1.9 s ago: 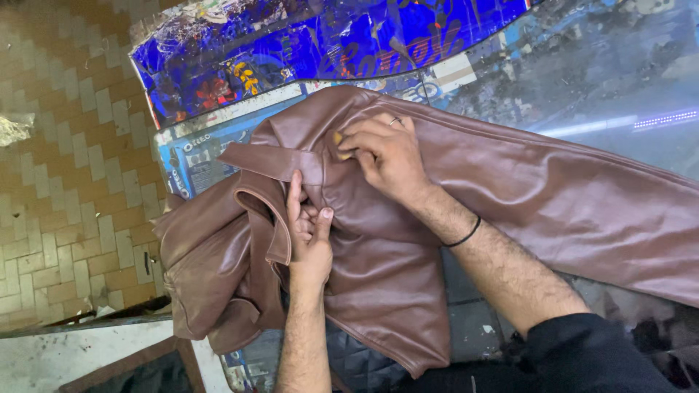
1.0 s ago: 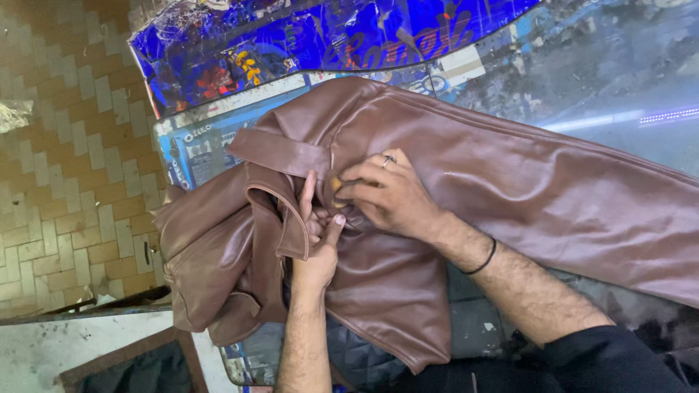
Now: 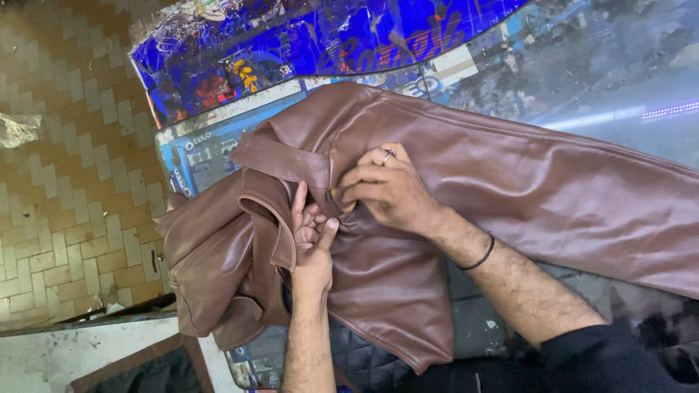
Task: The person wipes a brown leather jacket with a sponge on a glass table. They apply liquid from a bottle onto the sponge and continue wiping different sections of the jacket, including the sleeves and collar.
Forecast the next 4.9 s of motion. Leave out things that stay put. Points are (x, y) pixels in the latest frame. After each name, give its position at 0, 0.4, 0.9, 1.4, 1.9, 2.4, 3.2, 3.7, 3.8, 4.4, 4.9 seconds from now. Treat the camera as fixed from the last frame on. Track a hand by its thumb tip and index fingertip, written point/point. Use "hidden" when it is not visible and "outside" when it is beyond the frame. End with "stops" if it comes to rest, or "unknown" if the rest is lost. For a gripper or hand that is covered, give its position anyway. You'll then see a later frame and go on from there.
small brown-stained yellow sponge: (344, 198) (345, 187) (341, 177) (341, 183) (350, 213) (354, 233) (376, 183) (364, 212) (372, 193) (400, 214) (352, 196)
left hand: (340, 222)/(301, 185) (342, 217)/(300, 184) (337, 220)/(292, 187) (337, 218)/(291, 187) (337, 219)/(312, 190) (329, 223)/(306, 193) (337, 219)/(315, 193) (332, 215)/(325, 208) (331, 219)/(324, 212) (335, 218)/(328, 209) (343, 218)/(326, 194)
right hand: (362, 197)/(346, 198) (356, 198)/(347, 187) (341, 184)/(343, 172) (347, 195)/(340, 180) (374, 220)/(354, 221) (376, 232)/(363, 237) (400, 199)/(379, 189) (385, 221)/(364, 218) (389, 212)/(370, 206) (419, 225)/(395, 217) (374, 199)/(353, 195)

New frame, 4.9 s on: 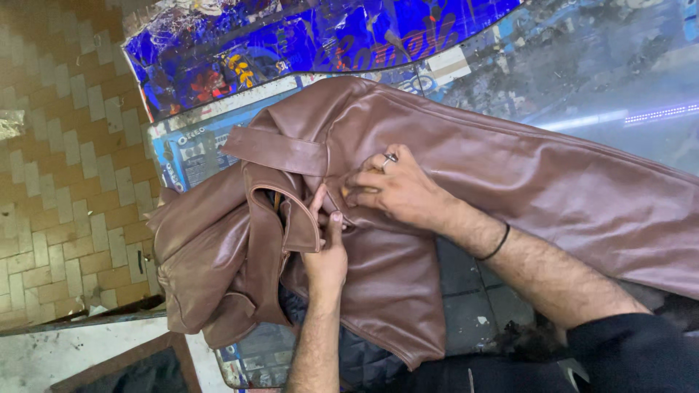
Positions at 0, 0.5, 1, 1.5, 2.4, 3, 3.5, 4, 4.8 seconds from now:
small brown-stained yellow sponge: (349, 191) (371, 132) (341, 192) (351, 108) (406, 114) outside outside outside outside
brown leather jacket: (353, 215) (347, 212) (349, 215) (351, 217) (350, 214) (337, 210) stops
left hand: (338, 214)/(321, 189) (335, 216)/(315, 193) (337, 220)/(314, 196) (338, 221)/(317, 198) (343, 225)/(328, 208) (474, 305)/(458, 272) (500, 304)/(486, 283) (493, 290)/(478, 270) (514, 270)/(498, 234)
right hand: (372, 194)/(351, 190) (379, 152)/(365, 149) (375, 187)/(350, 184) (364, 130)/(349, 126) (427, 124)/(410, 119) outside outside outside outside

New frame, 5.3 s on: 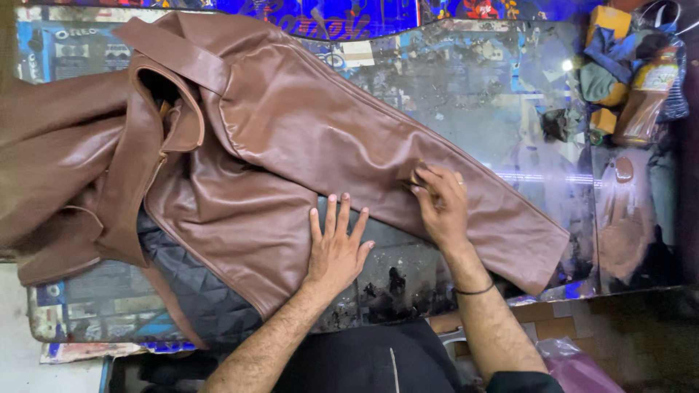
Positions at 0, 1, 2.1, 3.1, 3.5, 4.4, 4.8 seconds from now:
small brown-stained yellow sponge: (418, 178) (351, 170) (383, 181) (411, 172) (405, 191) (442, 197) (390, 183)
right hand: (416, 189)/(419, 176) (369, 176)/(351, 172) (400, 187)/(387, 184) (413, 177)/(410, 176) (413, 201)/(402, 197) (443, 204)/(435, 199) (409, 192)/(394, 188)

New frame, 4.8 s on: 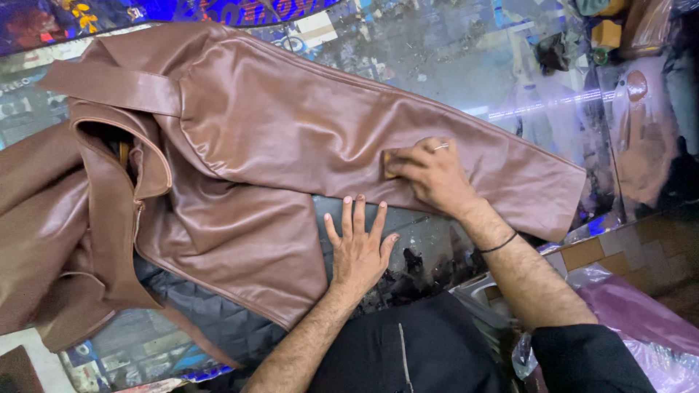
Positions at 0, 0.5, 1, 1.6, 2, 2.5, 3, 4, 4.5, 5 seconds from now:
small brown-stained yellow sponge: (391, 164) (393, 160) (466, 189) (432, 153) (456, 144) (538, 169) (401, 138) (347, 91) (563, 108) outside
left hand: (395, 237)/(382, 204) (394, 237)/(382, 205) (394, 236)/(383, 204) (404, 239)/(392, 209) (405, 240)/(396, 211) (409, 242)/(400, 212) (393, 227)/(384, 203) (392, 226)/(383, 202) (393, 233)/(383, 207) (396, 226)/(385, 204)
right hand: (413, 170)/(396, 168) (404, 165)/(390, 165) (474, 203)/(467, 193) (446, 161)/(432, 159) (462, 152)/(455, 143) (535, 185)/(536, 173) (418, 146)/(405, 142) (351, 104)/(340, 99) (564, 123)/(580, 102) outside

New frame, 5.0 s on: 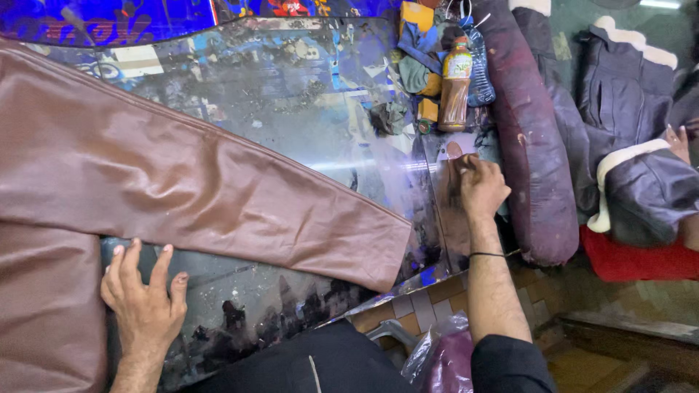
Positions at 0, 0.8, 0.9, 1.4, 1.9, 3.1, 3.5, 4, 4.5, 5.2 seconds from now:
small brown-stained yellow sponge: (465, 165) (458, 224) (458, 226) (465, 226) (451, 221) (29, 188) outside (44, 198) outside outside
brown leather jacket: (38, 196) (38, 196) (38, 196) (38, 196) outside outside outside outside outside outside
left hand: (185, 275)/(170, 251) (185, 274)/(168, 250) (180, 275)/(165, 253) (65, 266)/(51, 253) (28, 252)/(42, 243) outside/(0, 266) outside outside stops
right hand: (468, 172)/(473, 160) (464, 229)/(462, 223) (465, 227)/(462, 223) (458, 228)/(458, 222) (448, 225)/(443, 213) (41, 204)/(19, 193) outside (60, 222)/(31, 211) outside outside

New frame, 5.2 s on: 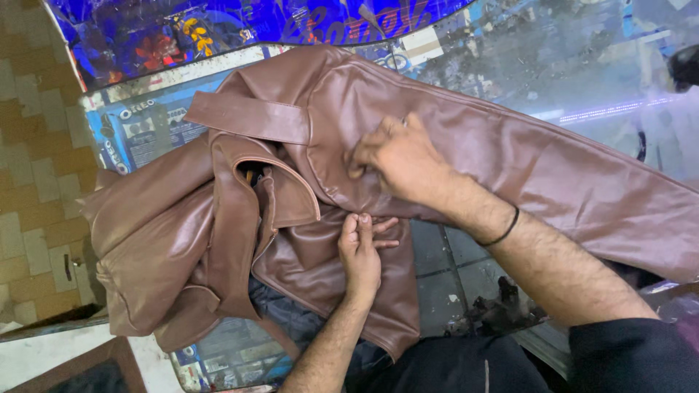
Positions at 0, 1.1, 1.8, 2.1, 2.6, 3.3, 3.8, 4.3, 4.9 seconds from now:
small brown-stained yellow sponge: (356, 162) (424, 175) (357, 136) (349, 137) (385, 140) (415, 148) (413, 155) (347, 160) (378, 186)
left hand: (363, 215)/(373, 223) (359, 216)/(369, 221) (362, 215)/(372, 221) (361, 214)/(372, 221) (359, 215)/(369, 223) (377, 239)/(370, 234) (317, 138)/(243, 114) (285, 129)/(216, 112) (285, 137)/(222, 121)
right hand: (376, 169)/(359, 168) (433, 200)/(417, 188) (368, 152)/(349, 146) (364, 158)/(349, 148) (409, 152)/(385, 143) (406, 154)/(410, 132) (404, 168)/(407, 146) (360, 175)/(347, 163) (392, 201)/(377, 185)

